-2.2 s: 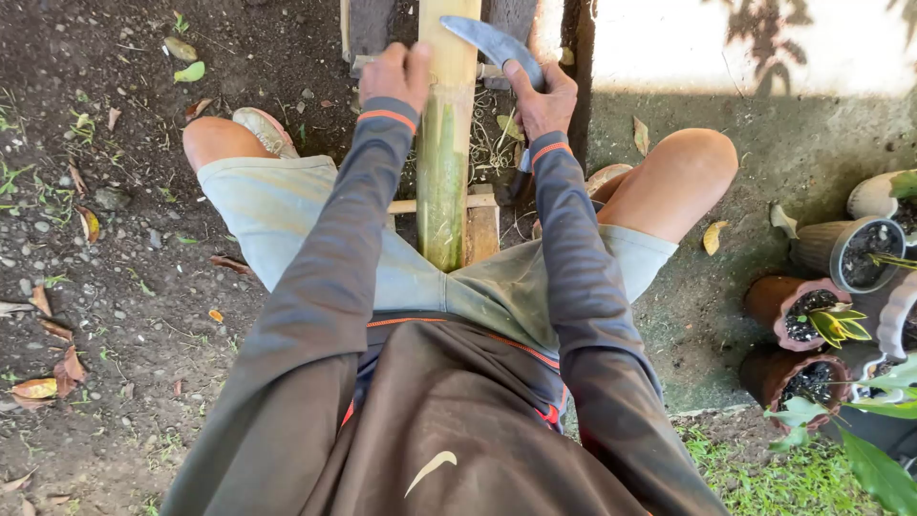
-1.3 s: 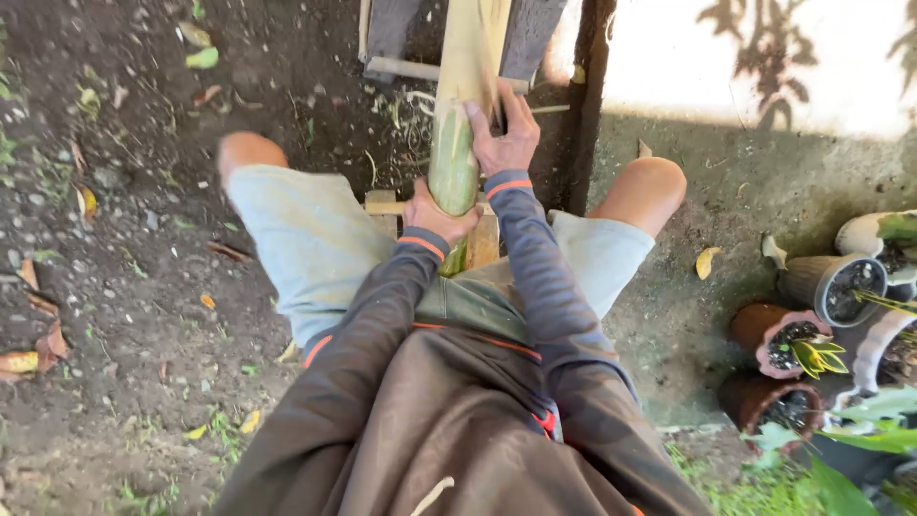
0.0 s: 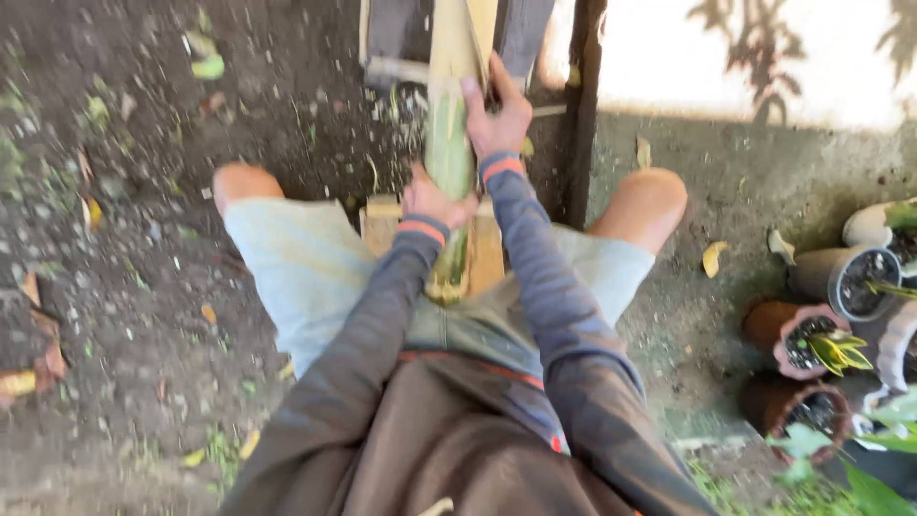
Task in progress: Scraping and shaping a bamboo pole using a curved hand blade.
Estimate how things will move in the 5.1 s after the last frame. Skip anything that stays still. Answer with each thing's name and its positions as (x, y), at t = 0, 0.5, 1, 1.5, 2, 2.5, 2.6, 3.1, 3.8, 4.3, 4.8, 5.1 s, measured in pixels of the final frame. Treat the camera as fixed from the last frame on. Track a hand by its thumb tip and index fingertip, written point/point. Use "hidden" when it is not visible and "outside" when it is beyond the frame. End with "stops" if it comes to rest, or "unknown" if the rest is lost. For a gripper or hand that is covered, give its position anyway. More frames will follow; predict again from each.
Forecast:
bamboo pole: (453, 129) (311, 146) (232, 335) (473, 71) (476, 60) (479, 56) (480, 56) (479, 48) (487, 57) (482, 84) (477, 76) (462, 92)
curved hand blade: (487, 83) (534, 45) (573, 13) (573, 20) (568, 35) (563, 43) (561, 44) outside outside outside outside outside
left hand: (474, 190)/(411, 159) (463, 367)/(406, 304) (424, 393)/(399, 350) (487, 205)/(451, 174) (496, 172)/(458, 146) (499, 178)/(457, 151) (498, 178)/(462, 152) (497, 180)/(454, 150) (498, 178)/(458, 144) (497, 187)/(460, 148) (482, 203)/(437, 163) (284, 375)/(273, 372)

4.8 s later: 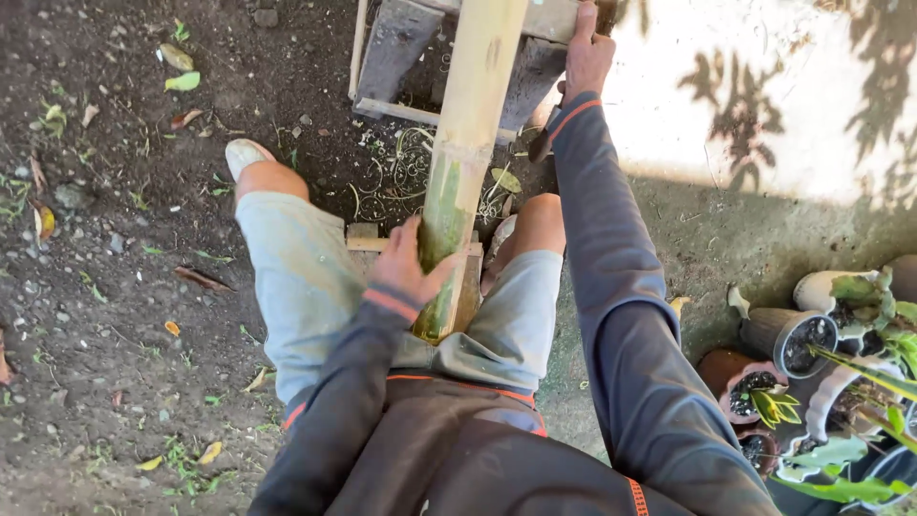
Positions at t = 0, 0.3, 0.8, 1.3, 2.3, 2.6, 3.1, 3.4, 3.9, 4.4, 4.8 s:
bamboo pole: (460, 158) (442, 188) stops
curved hand blade: (603, 17) (602, 8) (593, 13) (637, 58) (462, 195) (478, 198) (481, 196) (484, 173) (486, 175) (489, 161) (487, 158)
left hand: (454, 261)/(413, 217) (232, 409)/(220, 404) (262, 480)/(255, 474) (299, 477)/(289, 477) (398, 144)/(402, 155) (398, 148)/(402, 159) (395, 147)/(399, 156) (399, 119)/(400, 124) (400, 125)/(404, 133) (405, 104)/(408, 113) (406, 99)/(408, 110)
right hand: (590, 1)/(584, 51) outside/(578, 49) outside/(569, 46) (631, 38)/(611, 56) (473, 196)/(482, 191) (543, 160)/(581, 163) (561, 149)/(542, 159) (560, 131)/(541, 142) (567, 122)/(548, 138) (575, 110)/(552, 127) (570, 115)/(549, 128)

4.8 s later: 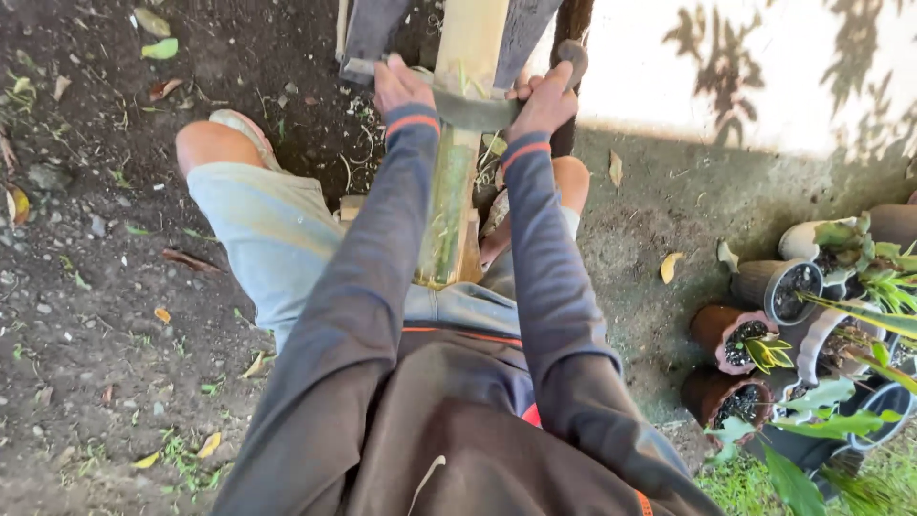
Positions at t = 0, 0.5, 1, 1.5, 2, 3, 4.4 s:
curved hand blade: (483, 115) (487, 104) (489, 93) (481, 149) (486, 109) (483, 109) (486, 116)
left hand: (395, 52)/(397, 66) (394, 42)/(394, 53) (401, 22)/(406, 39) (387, 106)/(398, 121) (388, 63)/(396, 75) (390, 72)/(396, 79) (394, 63)/(402, 68)
right hand: (568, 63)/(546, 79) (575, 43)/(553, 60) (581, 40)/(557, 57) (562, 84)/(548, 90) (567, 63)/(550, 78) (565, 64)/(554, 66) (574, 46)/(560, 52)

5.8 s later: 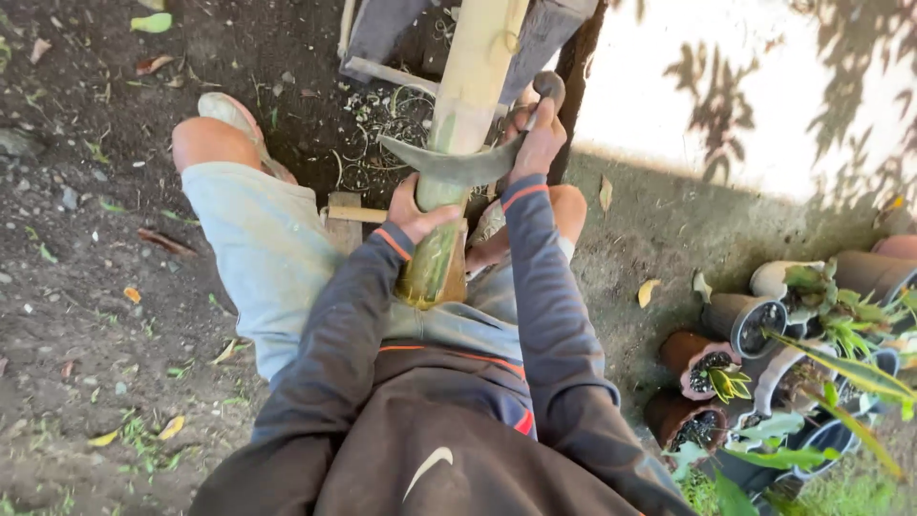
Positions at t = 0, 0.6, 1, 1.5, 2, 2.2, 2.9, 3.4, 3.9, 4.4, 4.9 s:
curved hand blade: (476, 168) (466, 166) (471, 144) (469, 146) (475, 117) (471, 151) (462, 182) (461, 174) (467, 176) (471, 167) (469, 158)
left hand: (459, 207)/(447, 172) (399, 110)/(397, 121) (412, 79)/(407, 84) (400, 79)/(391, 80) (409, 34)/(405, 48) (397, 89)/(392, 85) (398, 132)/(397, 136) (391, 120)/(392, 125) (410, 119)/(408, 123) (422, 107)/(418, 110) (411, 95)/(406, 85)
right hand: (553, 92)/(534, 105) (538, 126)/(521, 133) (534, 100)/(518, 109) (526, 99)/(510, 110) (555, 82)/(535, 90) (554, 110)/(533, 117) (512, 154)/(504, 162) (496, 156)/(491, 166) (494, 158)/(492, 166) (499, 144)/(495, 156) (504, 137)/(497, 146)

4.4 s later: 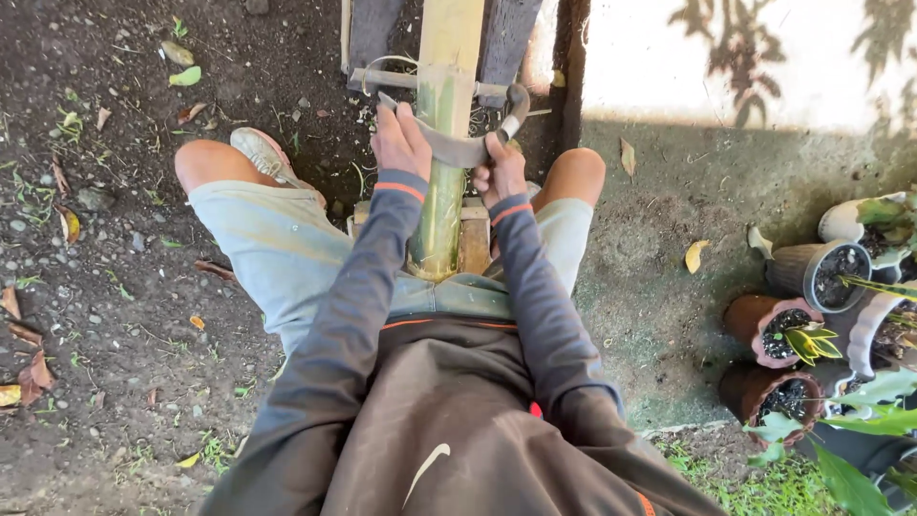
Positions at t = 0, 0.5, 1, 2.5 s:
curved hand blade: (464, 152) (461, 143) (465, 148) (471, 134)
left hand: (403, 100)/(402, 105) (392, 91)/(388, 83) (390, 98)/(391, 99) (409, 93)/(408, 99)

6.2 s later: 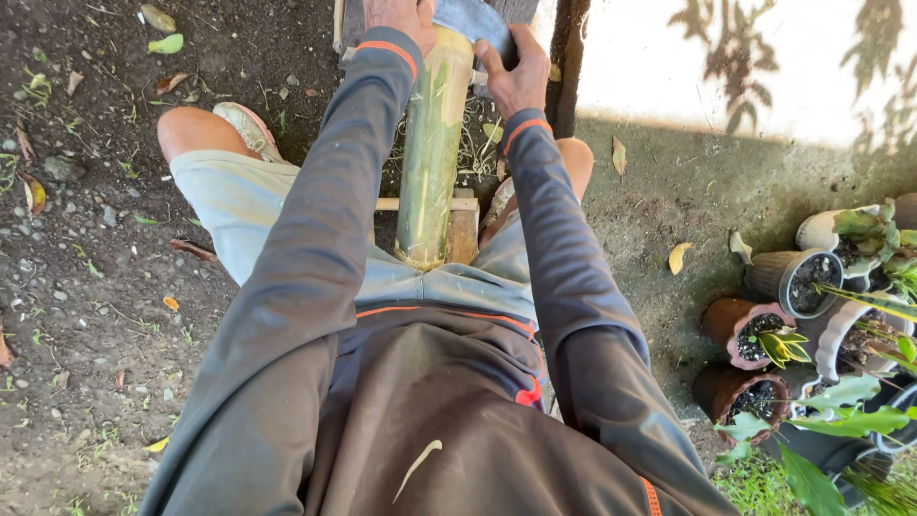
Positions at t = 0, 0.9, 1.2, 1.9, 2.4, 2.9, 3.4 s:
curved hand blade: (490, 29) (552, 66) (500, 56) (492, 38) (489, 63) (489, 57) (487, 65)
right hand: (478, 48)/(499, 42) (543, 83)/(540, 105) (499, 68)/(507, 96) (482, 52)/(515, 69) (477, 81)/(509, 92) (477, 71)/(510, 87) (479, 75)/(517, 81)

